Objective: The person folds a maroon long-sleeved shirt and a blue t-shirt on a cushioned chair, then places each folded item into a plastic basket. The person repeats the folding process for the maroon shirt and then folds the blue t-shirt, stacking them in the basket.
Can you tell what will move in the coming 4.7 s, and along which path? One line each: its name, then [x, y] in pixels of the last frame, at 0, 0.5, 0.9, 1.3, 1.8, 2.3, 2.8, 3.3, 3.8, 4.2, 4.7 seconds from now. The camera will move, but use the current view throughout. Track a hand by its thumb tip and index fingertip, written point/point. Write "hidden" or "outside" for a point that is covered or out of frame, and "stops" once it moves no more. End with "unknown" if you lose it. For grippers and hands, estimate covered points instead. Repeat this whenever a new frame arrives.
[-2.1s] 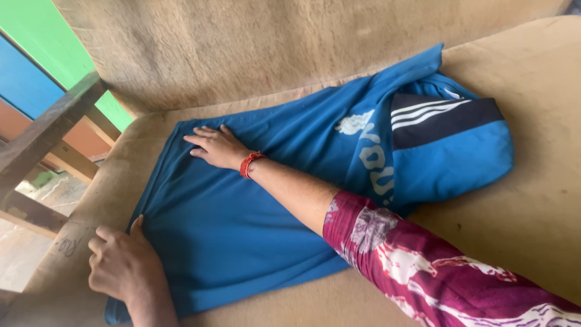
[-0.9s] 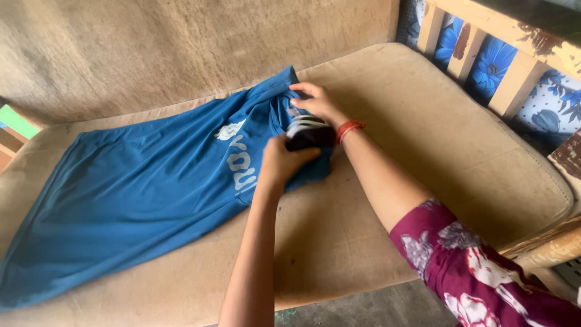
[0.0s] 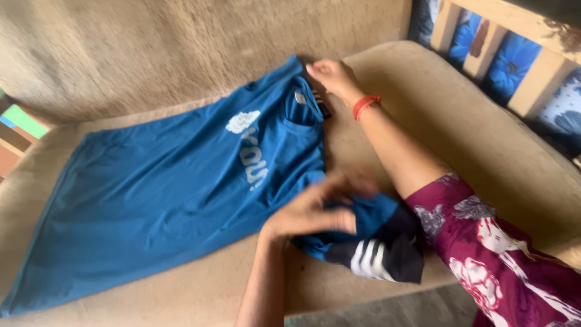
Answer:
blue t-shirt with striped sleeves: [200, 186] [213, 188] [218, 191] [252, 172] [259, 169] [237, 177] [247, 153] [277, 160] [282, 172] [263, 161] [257, 158]
left hand: [358, 225]/[367, 175] [330, 143]/[310, 126] [324, 90]/[313, 90] [385, 122]/[375, 106] outside/[406, 253] [318, 117]/[322, 112] [295, 190]/[284, 165] [131, 229]/[138, 216] [93, 229]/[96, 217] [149, 175]/[124, 172] [155, 178]/[124, 189]
right hand: [315, 81]/[323, 66] [320, 100]/[319, 99] [340, 60]/[340, 61] [403, 45]/[416, 22] [377, 89]/[379, 75] [398, 120]/[357, 105] [393, 60]/[374, 60] [448, 59]/[421, 56] outside [369, 62]/[392, 38] [358, 81]/[372, 51]

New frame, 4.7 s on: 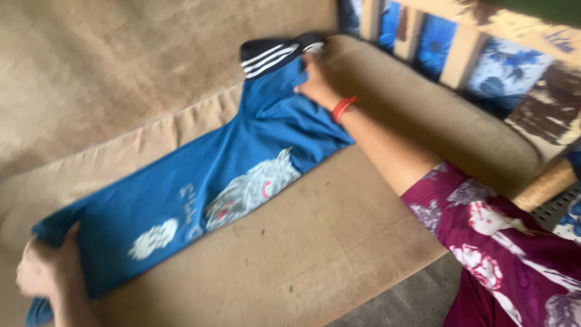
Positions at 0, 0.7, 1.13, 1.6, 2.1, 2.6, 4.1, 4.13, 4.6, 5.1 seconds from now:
blue t-shirt with striped sleeves: [204, 182] [193, 186] [215, 170] [223, 171] [223, 174] [216, 172] [198, 190] [199, 188] [188, 193] [190, 192]
left hand: [83, 225]/[43, 247] [283, 161]/[254, 125] [312, 138]/[313, 121] [327, 149]/[315, 132] [352, 185]/[341, 137] [309, 115]/[293, 94] [291, 136]/[267, 114] [295, 138]/[269, 115] [246, 143]/[223, 128] [183, 167]/[164, 151]
right hand: [296, 88]/[305, 57] [288, 80]/[300, 61] [274, 82]/[282, 65] [286, 48]/[296, 42] [306, 56]/[298, 44] [295, 70]/[313, 53] [280, 116]/[264, 104] [278, 117]/[264, 104] [279, 128]/[274, 109] [225, 153]/[221, 132]

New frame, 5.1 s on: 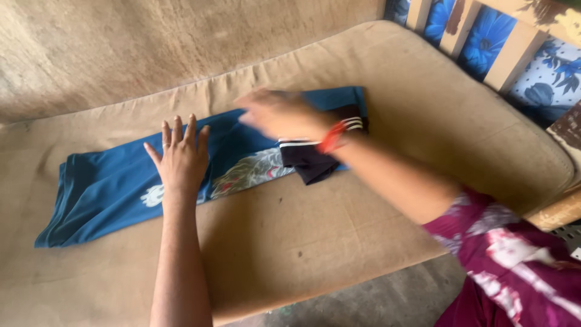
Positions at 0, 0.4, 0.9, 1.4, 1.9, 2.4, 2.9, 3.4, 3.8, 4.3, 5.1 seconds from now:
blue t-shirt with striped sleeves: [213, 159] [219, 157] [226, 158] [226, 156] [226, 156] [226, 156] [226, 156] [228, 156] [270, 143] [276, 144] [279, 143]
left hand: [209, 134]/[193, 117] [121, 160]/[104, 151] [91, 164]/[65, 172] [185, 154]/[183, 136] [119, 174]/[103, 159] [150, 172]/[147, 154] [97, 167]/[58, 160] [89, 159]/[83, 159] [232, 120]/[226, 116] [213, 138]/[206, 118] [180, 131]/[169, 145]
right hand: [250, 124]/[248, 104] [194, 161]/[192, 141] [192, 161]/[192, 138] [194, 152]/[190, 129] [204, 156]/[206, 135] [188, 161]/[185, 137] [190, 162]/[191, 140] [186, 144]/[192, 106] [233, 79]/[249, 54] [206, 132]/[203, 111] [226, 139]/[232, 117]

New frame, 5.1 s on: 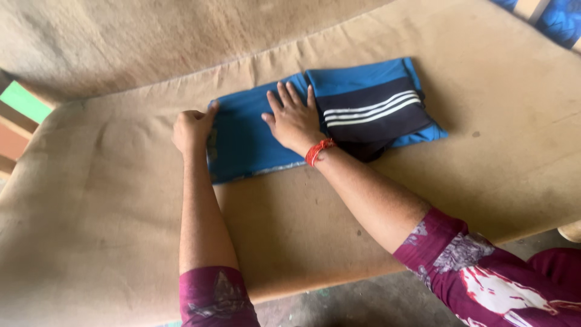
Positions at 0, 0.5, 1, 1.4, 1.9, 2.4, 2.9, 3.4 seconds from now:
blue t-shirt with striped sleeves: [318, 118] [318, 122] [312, 126] [307, 122] [258, 147] [308, 132] [300, 126] [305, 136]
left hand: [216, 107]/[206, 121] [207, 100]/[201, 95] [241, 121]/[211, 108] [227, 125]/[212, 125] [159, 114]/[164, 116] [320, 80]/[324, 82] [319, 133]/[302, 108] [282, 136]/[272, 122]
right hand: [264, 114]/[269, 91] [263, 117]/[268, 94] [254, 126]/[258, 102] [245, 127]/[248, 106] [198, 104]/[197, 107] [310, 60]/[303, 78] [324, 80]/[333, 60] [277, 121]/[278, 109]

